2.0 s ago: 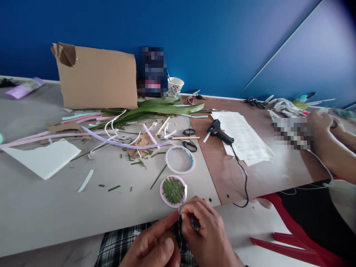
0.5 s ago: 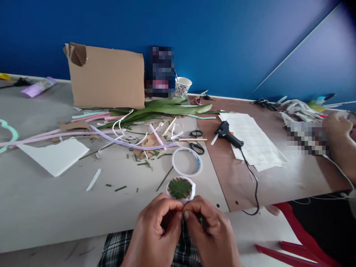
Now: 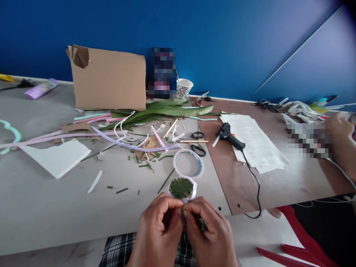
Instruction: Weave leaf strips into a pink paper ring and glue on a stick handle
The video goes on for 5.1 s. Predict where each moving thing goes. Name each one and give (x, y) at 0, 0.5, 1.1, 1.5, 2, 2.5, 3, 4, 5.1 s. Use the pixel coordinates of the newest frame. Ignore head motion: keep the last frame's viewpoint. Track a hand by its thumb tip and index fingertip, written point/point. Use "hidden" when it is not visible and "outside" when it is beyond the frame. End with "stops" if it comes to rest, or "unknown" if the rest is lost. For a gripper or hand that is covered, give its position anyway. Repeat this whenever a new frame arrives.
left hand: (179, 209)/(185, 214) (180, 206)/(186, 215) (179, 206)/(186, 215) (178, 205)/(186, 212) (176, 206)/(185, 214) (180, 205)/(189, 214) (184, 206)/(194, 206) (184, 206)/(192, 209) (183, 205)/(187, 213)
right hand: (189, 211)/(184, 219) (191, 205)/(185, 214) (190, 205)/(186, 215) (188, 205)/(184, 213) (190, 205)/(187, 216) (191, 206)/(189, 218) (193, 205)/(190, 214) (193, 206)/(188, 214) (193, 207)/(191, 217)

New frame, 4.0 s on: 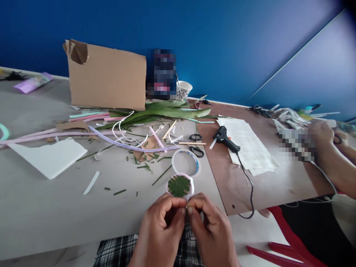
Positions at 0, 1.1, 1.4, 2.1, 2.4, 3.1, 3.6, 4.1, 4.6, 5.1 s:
pink paper ring with woven green leaf strips: (180, 186) (179, 187) (179, 186) (180, 187) (180, 187) (187, 183) (187, 189) (175, 200) (171, 194) (170, 193)
right hand: (191, 208)/(187, 216) (191, 209)/(189, 219) (191, 208)/(190, 218) (200, 199)/(196, 201) (194, 192)/(199, 177) (196, 185)/(200, 177) (199, 189)/(199, 181) (192, 199)/(185, 183) (182, 216)/(184, 181) (180, 213)/(183, 182)

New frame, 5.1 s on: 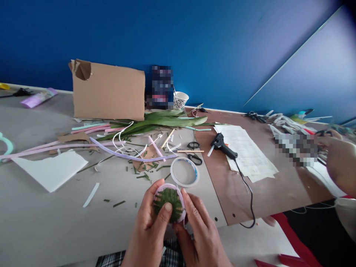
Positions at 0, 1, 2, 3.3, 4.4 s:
pink paper ring with woven green leaf strips: (170, 203) (184, 214) (184, 212) (185, 220) (178, 231)
left hand: (170, 198)/(162, 184) (185, 211)/(182, 192) (187, 209)/(183, 195) (179, 207)/(174, 190) (165, 213)/(171, 226)
right hand: (180, 225)/(182, 192) (193, 237)/(199, 184) (190, 233)/(189, 186) (184, 239)/(203, 188) (188, 234)/(174, 207)

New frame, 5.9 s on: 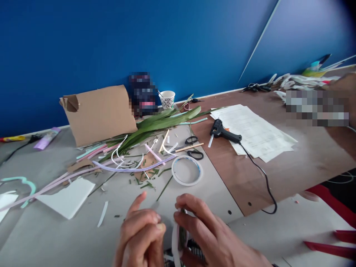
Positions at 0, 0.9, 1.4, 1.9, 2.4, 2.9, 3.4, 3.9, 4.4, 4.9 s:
pink paper ring with woven green leaf strips: (179, 237) (178, 225) (153, 204) (147, 192) (148, 194) (146, 203) (144, 204) (149, 198) (154, 186) (156, 184)
right hand: (192, 242)/(175, 221) (189, 232)/(171, 225) (162, 208)/(148, 205) (157, 197)/(141, 192) (159, 200)/(139, 196) (155, 201)/(140, 194) (155, 200)/(139, 192) (161, 197)/(143, 184) (163, 193)/(150, 170) (163, 195)/(151, 167)

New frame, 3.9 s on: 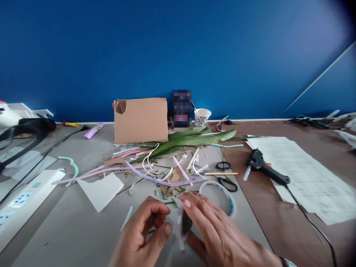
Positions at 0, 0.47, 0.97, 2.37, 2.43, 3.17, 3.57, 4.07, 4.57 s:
pink paper ring with woven green leaf strips: (185, 222) (189, 209) (192, 208) (207, 206) stops
left hand: (172, 218)/(168, 217) (170, 220)/(174, 233) (170, 245)/(180, 250) (190, 225)/(192, 218) (190, 228)/(194, 220) (189, 214)/(192, 202) (187, 213)/(194, 216) (188, 207)/(186, 211) (189, 208)/(184, 215)
right hand: (197, 225)/(182, 205) (196, 220)/(188, 190) (196, 222)/(191, 188) (201, 220)/(202, 181) (202, 220)/(204, 181) (202, 220)/(202, 182) (203, 217)/(202, 180) (205, 220)/(201, 182) (208, 222)/(201, 186)

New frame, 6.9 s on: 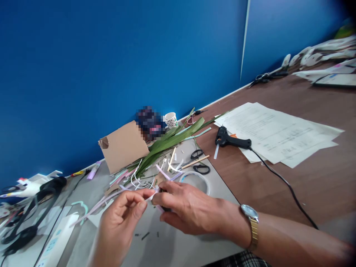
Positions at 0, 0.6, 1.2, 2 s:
pink paper ring with woven green leaf strips: (162, 202) (162, 194) (162, 202) (164, 194)
left hand: (145, 198)/(143, 207) (142, 202)/(144, 210) (148, 213)/(152, 218) (152, 209)/(156, 211)
right hand: (163, 215)/(153, 203) (161, 217)/(153, 204) (164, 213)/(162, 201) (163, 206)/(160, 189)

